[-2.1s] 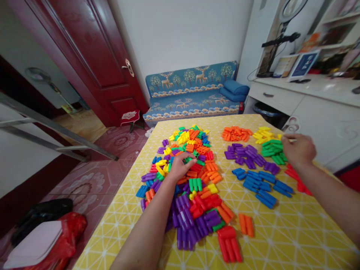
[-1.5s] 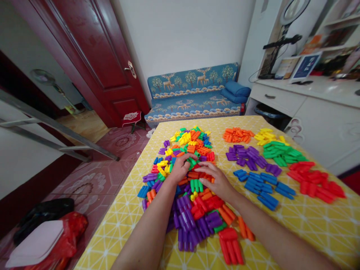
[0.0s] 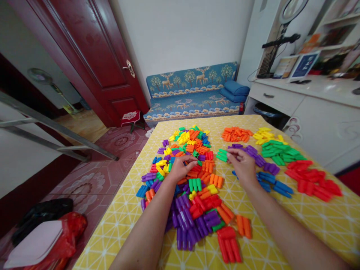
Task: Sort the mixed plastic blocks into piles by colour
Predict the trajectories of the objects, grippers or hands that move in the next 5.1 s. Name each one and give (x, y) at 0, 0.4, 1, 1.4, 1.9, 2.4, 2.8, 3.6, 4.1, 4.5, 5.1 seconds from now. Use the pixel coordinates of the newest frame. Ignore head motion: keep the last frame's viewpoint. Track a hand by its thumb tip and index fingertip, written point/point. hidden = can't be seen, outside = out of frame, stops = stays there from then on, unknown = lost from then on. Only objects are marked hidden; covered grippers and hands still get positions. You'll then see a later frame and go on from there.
green plastic block: (223, 155) (238, 148) (233, 145) (233, 145) (233, 145) (233, 145) (237, 145) (266, 145) hidden hidden hidden
blue plastic block: hidden hidden (194, 157) (202, 168) (248, 171) (252, 177) (252, 177) (252, 177) hidden hidden hidden
left hand: (197, 162)/(198, 161) (197, 162)/(198, 162) (188, 150)/(202, 145) (189, 150)/(211, 144) (194, 162)/(194, 156) (194, 163)/(194, 159) stops
right hand: (228, 154)/(227, 151) (240, 152)/(242, 145) (196, 178)/(191, 160) (200, 172)/(195, 165) (245, 166)/(244, 165) (233, 149)/(230, 139) (237, 146)/(234, 144) (254, 141)/(252, 140) (207, 164)/(203, 163) stops

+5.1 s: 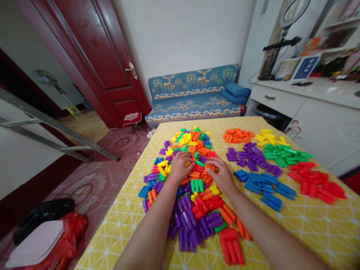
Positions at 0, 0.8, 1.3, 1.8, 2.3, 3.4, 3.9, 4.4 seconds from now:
left hand: (194, 163)/(195, 162) (194, 163)/(195, 162) (194, 163)/(195, 162) (194, 163)/(195, 162) (194, 162)/(195, 162) (200, 169)/(201, 161) (198, 168)/(201, 163) (202, 168)/(204, 167)
right hand: (209, 168)/(206, 164) (208, 169)/(206, 165) (208, 169)/(205, 165) (208, 169)/(206, 166) (206, 174)/(203, 163) (203, 173)/(200, 164) (203, 174)/(199, 165) (204, 172)/(204, 154)

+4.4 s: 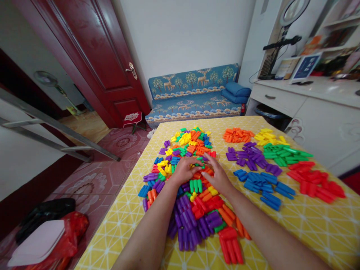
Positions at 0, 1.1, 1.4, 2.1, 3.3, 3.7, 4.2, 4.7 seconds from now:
bunch of green plastic blocks: (199, 164) (207, 165) (205, 167) (205, 166) (207, 163) (211, 161) (235, 152) (305, 159)
left hand: (202, 168)/(204, 166) (193, 167)/(201, 168) (189, 154)/(190, 150) (187, 160)/(189, 149) (195, 159)/(194, 155) stops
right hand: (204, 172)/(204, 154) (205, 169)/(204, 158) (203, 171)/(201, 161) (203, 171)/(202, 160) (205, 168)/(205, 157) (208, 165)/(210, 155) (231, 154)/(236, 145) (296, 162)/(297, 154)

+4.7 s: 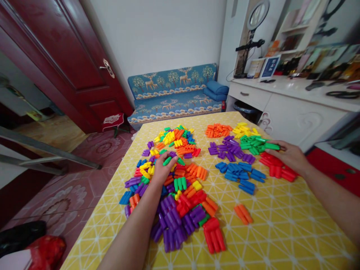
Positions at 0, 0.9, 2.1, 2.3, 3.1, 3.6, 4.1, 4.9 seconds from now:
bunch of green plastic blocks: (272, 146) (262, 141) hidden hidden hidden hidden hidden hidden
orange plastic block: (243, 214) (243, 214) (235, 144) (233, 131) hidden hidden hidden hidden
bunch of red plastic blocks: (214, 235) (214, 235) (214, 235) (214, 235) (212, 235) (216, 232) (188, 166) (275, 161)
right hand: (266, 150)/(266, 143) (253, 143)/(256, 138) (233, 149)/(233, 144) (226, 133)/(230, 131) (207, 238)/(204, 217) (218, 240)/(204, 236) (185, 169)/(182, 153) (270, 153)/(270, 155)

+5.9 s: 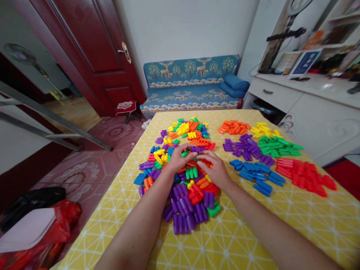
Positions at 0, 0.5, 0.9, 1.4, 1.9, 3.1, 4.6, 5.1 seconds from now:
green plastic block: (185, 154) (187, 156) (197, 159) (210, 149) (259, 139) hidden hidden hidden
green three-tube plastic block: (191, 173) (191, 173) (191, 173) (191, 173) (191, 173) (196, 156) (279, 141) hidden
left hand: (197, 153)/(196, 149) (197, 152)/(195, 150) (188, 146)/(185, 141) (191, 153)/(192, 148) (190, 152)/(192, 150) (191, 148)/(192, 149) (187, 150)/(189, 150) (187, 150)/(189, 150)
right hand: (199, 162)/(196, 159) (200, 162)/(195, 162) (204, 163)/(202, 164) (214, 153)/(214, 144) (262, 136)/(262, 136) (196, 158)/(198, 156) (273, 140)/(276, 133) unknown

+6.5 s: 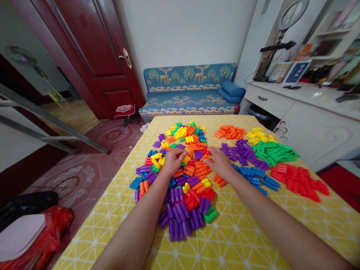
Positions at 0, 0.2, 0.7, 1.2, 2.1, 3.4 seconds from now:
purple plastic block: (198, 155) (198, 155) (197, 156) (196, 155) (194, 155) (233, 146)
left hand: (186, 153)/(187, 153) (191, 157)/(193, 154) (192, 162)/(192, 153) (193, 163)/(191, 150) (191, 156)/(192, 148) (190, 156)/(191, 158)
right hand: (205, 158)/(205, 149) (196, 162)/(196, 150) (197, 159)/(193, 153) (198, 160)/(198, 152) (194, 159)/(191, 149) (231, 143)/(231, 143)

